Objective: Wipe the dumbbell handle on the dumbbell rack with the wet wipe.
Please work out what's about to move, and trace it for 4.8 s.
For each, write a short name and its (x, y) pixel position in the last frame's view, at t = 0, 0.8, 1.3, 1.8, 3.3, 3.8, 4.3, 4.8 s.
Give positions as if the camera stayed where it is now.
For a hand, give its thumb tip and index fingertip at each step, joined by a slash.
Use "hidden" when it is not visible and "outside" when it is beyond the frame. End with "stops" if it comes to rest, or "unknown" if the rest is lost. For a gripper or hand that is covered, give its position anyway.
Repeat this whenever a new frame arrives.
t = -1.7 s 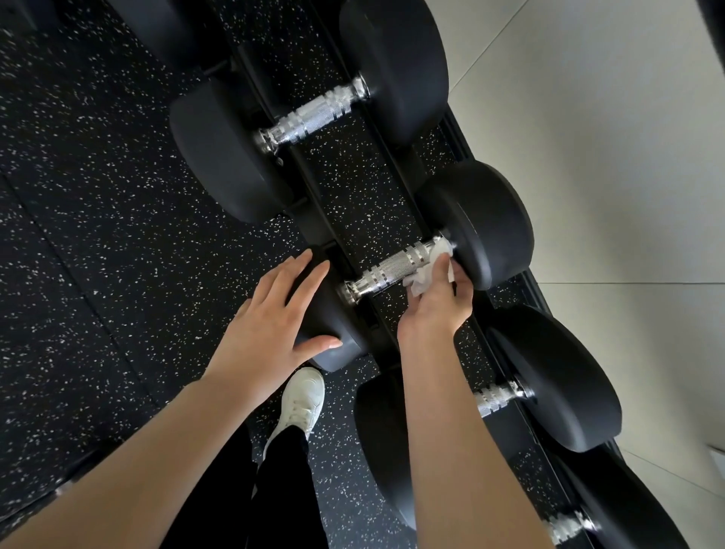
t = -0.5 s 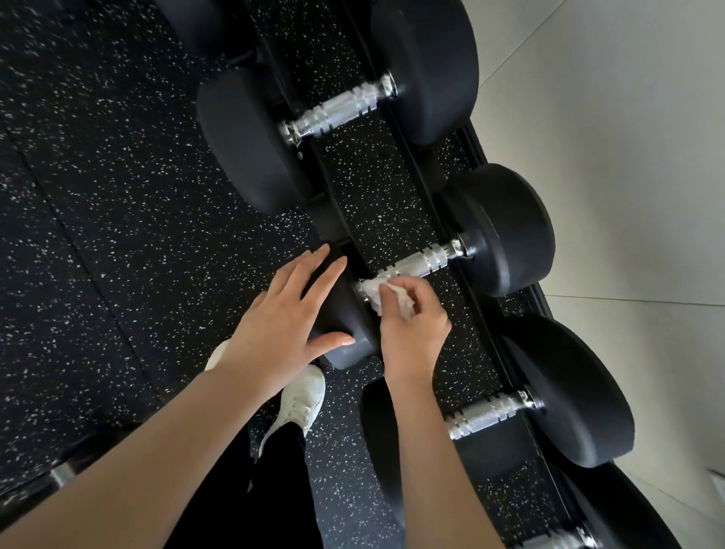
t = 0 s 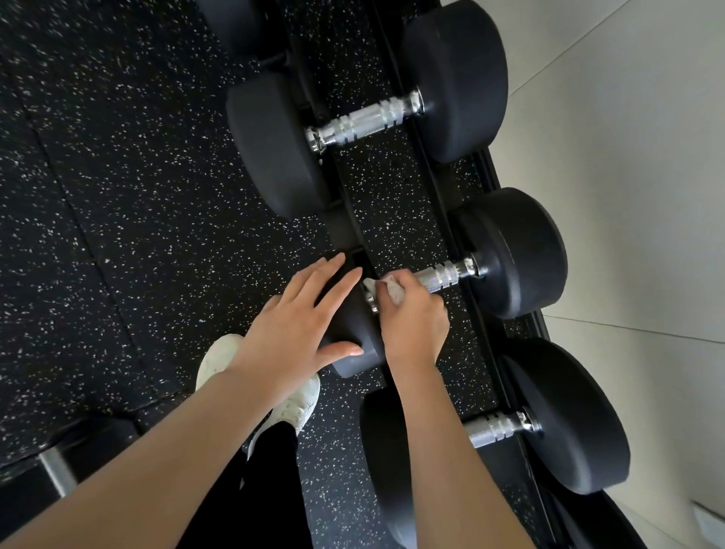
white wet wipe: (386, 289) (442, 271) (404, 241) (391, 110) (334, 141) (341, 139) (340, 137) (401, 111)
left hand: (361, 348)/(357, 268) (361, 348)/(360, 268) (338, 290)/(325, 230) (284, 155)/(288, 100) (286, 157)/(296, 99) (285, 157)/(296, 99) (288, 154)/(296, 101) (291, 145)/(297, 102)
right hand: (382, 278)/(387, 275) (437, 266)/(441, 265) (401, 242)/(410, 221) (385, 115)/(398, 101) (329, 151)/(340, 139) (344, 141)/(351, 134) (347, 144)/(358, 131) (394, 109)/(408, 109)

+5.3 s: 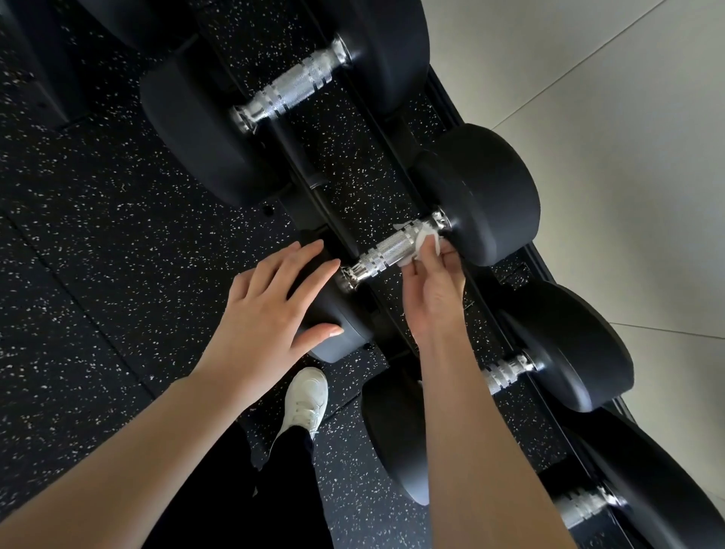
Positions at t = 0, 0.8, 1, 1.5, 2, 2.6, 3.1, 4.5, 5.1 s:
white wet wipe: (420, 238) (381, 280) (366, 253) (367, 247) (407, 208) (405, 239) (407, 236) (253, 111) (322, 68)
left hand: (338, 321)/(329, 262) (335, 325)/(328, 262) (336, 324)/(330, 261) (335, 324)/(327, 263) (336, 324)/(328, 262) (335, 326)/(329, 263) (312, 282)/(295, 216) (211, 169)/(197, 71) (214, 156)/(197, 66)
right hand: (420, 237)/(428, 238) (370, 281)/(379, 266) (354, 252)/(372, 236) (366, 243)/(364, 233) (410, 209)/(416, 202) (401, 240)/(406, 233) (406, 226)/(414, 221) (251, 120)/(257, 118) (325, 69)/(327, 69)

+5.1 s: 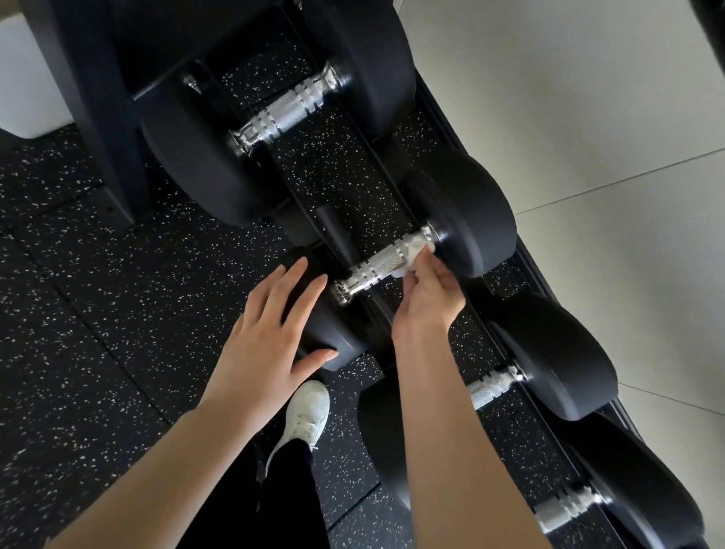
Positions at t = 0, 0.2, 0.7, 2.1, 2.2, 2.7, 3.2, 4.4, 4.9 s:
white wet wipe: (415, 251) (419, 246) (396, 261) (361, 261) (380, 246) (405, 233) (412, 240) (304, 106) (304, 87)
left hand: (333, 352)/(318, 276) (332, 351)/(319, 276) (333, 350)/(320, 276) (334, 353)/(319, 276) (334, 352)/(319, 276) (334, 352)/(319, 275) (336, 352)/(321, 276) (209, 195)/(192, 115) (208, 190)/(193, 105)
right hand: (418, 252)/(419, 252) (424, 242)/(429, 245) (392, 268)/(397, 253) (358, 257)/(364, 252) (379, 242)/(385, 235) (397, 239)/(405, 231) (408, 238)/(413, 235) (316, 94)/(322, 90) (301, 80)/(308, 79)

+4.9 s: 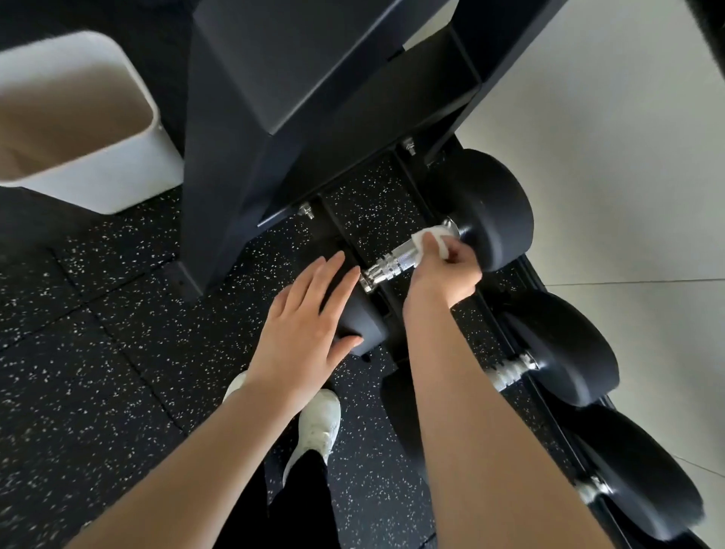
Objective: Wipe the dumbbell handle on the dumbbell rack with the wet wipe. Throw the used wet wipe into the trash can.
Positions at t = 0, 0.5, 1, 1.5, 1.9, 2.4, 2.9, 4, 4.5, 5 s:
white wet wipe: (432, 241) (384, 282) (444, 250) (384, 283) (392, 268) (369, 270) (419, 228) (550, 339) hidden hidden
left hand: (354, 339)/(348, 269) (353, 341)/(348, 270) (354, 339)/(348, 270) (353, 341)/(348, 271) (354, 340)/(348, 271) (358, 337)/(350, 270) (359, 339)/(352, 269) (303, 388)/(274, 314) unknown
right hand: (429, 235)/(437, 236) (376, 287)/(386, 287) (447, 247)/(456, 242) (391, 283)/(393, 274) (399, 266)/(398, 260) (373, 254)/(376, 253) (435, 223)/(437, 227) (600, 286)/(582, 287) unknown

